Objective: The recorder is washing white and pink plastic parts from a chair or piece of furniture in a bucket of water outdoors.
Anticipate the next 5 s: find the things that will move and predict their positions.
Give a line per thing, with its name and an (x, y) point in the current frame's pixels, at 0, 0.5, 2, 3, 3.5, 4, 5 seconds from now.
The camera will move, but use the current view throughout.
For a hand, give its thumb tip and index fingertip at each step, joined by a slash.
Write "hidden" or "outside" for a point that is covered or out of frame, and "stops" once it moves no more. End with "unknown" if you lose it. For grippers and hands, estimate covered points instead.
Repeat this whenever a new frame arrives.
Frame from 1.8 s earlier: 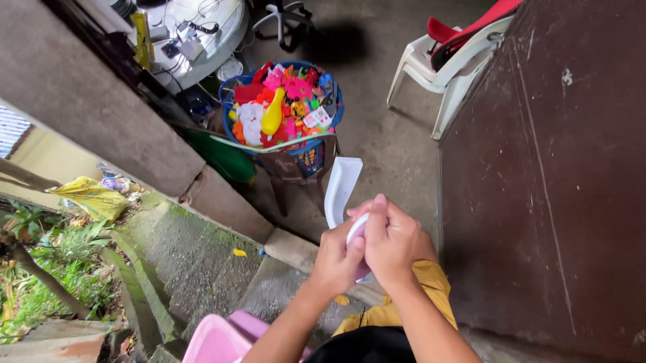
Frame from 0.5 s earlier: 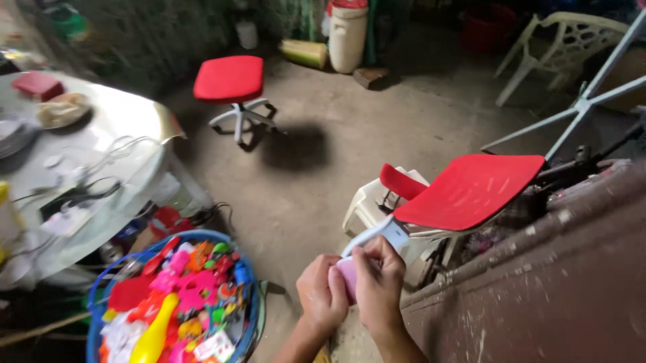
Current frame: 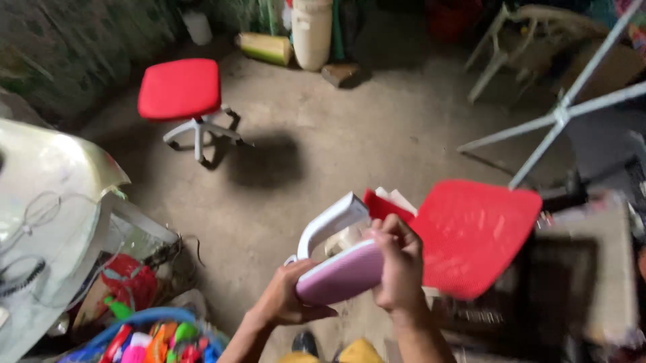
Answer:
white chair armrest with pink pad: (333, 257) (344, 165) (269, 43) outside outside outside outside
left hand: (331, 311)/(325, 273) (330, 201)/(328, 193) (272, 54)/(270, 52) outside outside outside outside
right hand: (373, 232)/(384, 247) (365, 131)/(349, 124) (362, 104)/(361, 107) outside outside outside outside

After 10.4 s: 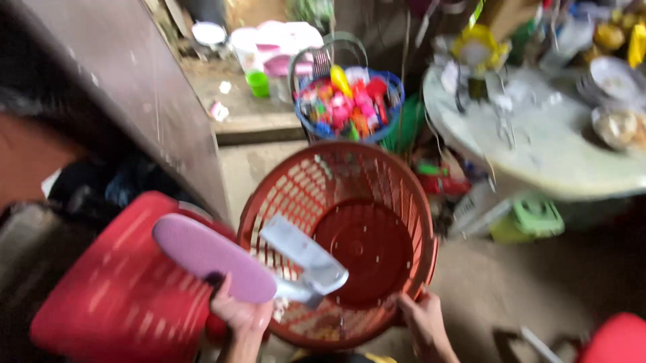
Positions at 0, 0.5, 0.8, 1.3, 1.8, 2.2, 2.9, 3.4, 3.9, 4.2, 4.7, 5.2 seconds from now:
white chair armrest with pink pad: (252, 270) outside outside outside (188, 361) (224, 284) (254, 198) (237, 162) (215, 149) (223, 130) (236, 99) (246, 68)
red plastic laundry basket: (341, 242) outside outside outside (250, 322) (277, 264) (301, 200) (274, 161) (236, 131) (242, 125) (276, 110) (291, 116)
left hand: (223, 271)/(237, 253) outside outside outside outside/(189, 350) (220, 293)/(225, 282) (250, 200)/(254, 196) (236, 164)/(238, 161) (213, 151)/(211, 146) (219, 129)/(216, 126) (233, 98)/(234, 97) (238, 64)/(244, 66)
right hand: (395, 291)/(393, 286) outside outside outside outside (288, 310)/(287, 308) (301, 246)/(306, 240) (290, 193)/(292, 189) (263, 149)/(261, 148) (267, 136)/(265, 136) (283, 126)/(282, 128) (281, 133)/(282, 134)

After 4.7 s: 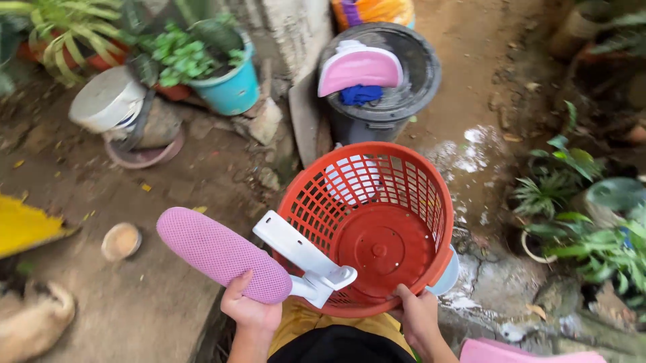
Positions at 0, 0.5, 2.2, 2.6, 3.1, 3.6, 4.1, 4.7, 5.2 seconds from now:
white chair armrest with pink pad: (257, 264) (269, 173) (288, 165) (234, 244) (128, 309) (153, 194) (187, 165) (172, 172) (175, 186)
red plastic laundry basket: (365, 229) (403, 229) (461, 180) (381, 196) (219, 226) (159, 221) (174, 199) (175, 193) (185, 188)
left hand: (246, 275)/(248, 255) (240, 164)/(264, 156) (268, 151)/(270, 162) (199, 265)/(221, 242) (105, 325)/(106, 301) (147, 198)/(147, 191) (186, 158)/(188, 156) (163, 165)/(166, 163) (154, 179)/(164, 181)
right hand: (398, 290)/(396, 288) (395, 304)/(395, 302) (443, 252)/(444, 248) (417, 261)/(415, 259) (291, 240)/(286, 237) (228, 209)/(226, 208) (238, 187)/(240, 189) (235, 167)/(236, 163) (244, 166)/(250, 164)

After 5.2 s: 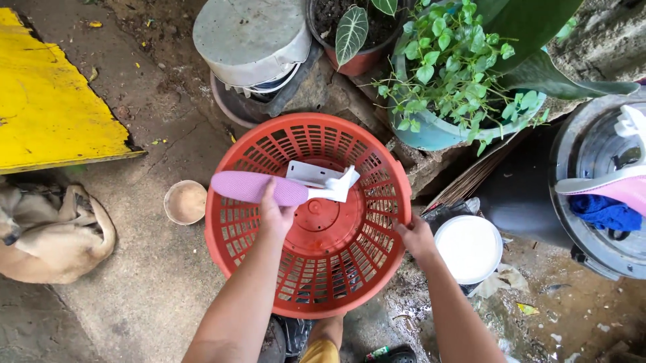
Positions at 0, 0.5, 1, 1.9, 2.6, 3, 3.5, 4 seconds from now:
white chair armrest with pink pad: (288, 188) (288, 222) (283, 272) (296, 256) (296, 256) (296, 256) hidden hidden
red plastic laundry basket: (308, 215) (305, 211) (307, 213) (318, 206) (318, 206) (318, 206) hidden hidden
left hand: (272, 178)/(278, 177) (269, 213)/(270, 218) (263, 270)/(257, 277) (326, 312)/(321, 322) outside outside outside outside
right hand: (394, 223)/(398, 217) (388, 244)/(388, 242) (388, 244)/(391, 243) (394, 275)/(397, 264) outside outside outside outside

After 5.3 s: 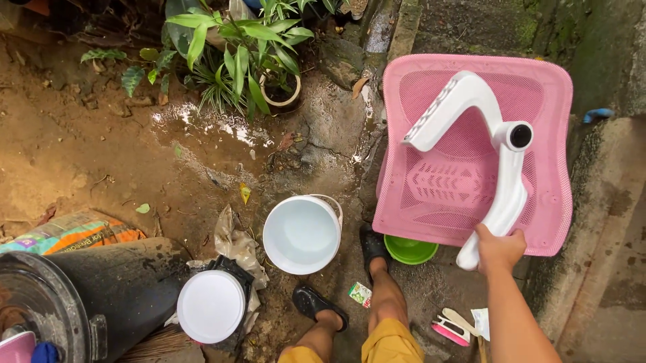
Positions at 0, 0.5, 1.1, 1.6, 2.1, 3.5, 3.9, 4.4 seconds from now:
white chair armrest with pink pad and black knob: (495, 156) (370, 172) (206, 240) (204, 249) (221, 236) (217, 250) (207, 256) (211, 257)
right hand: (478, 226)/(501, 230) (379, 256)/(398, 244) (256, 269)/(266, 254) (301, 219)/(306, 226) (256, 229)/(258, 230) (288, 220)/(289, 227) (216, 282)/(205, 271) (250, 272)/(250, 255)

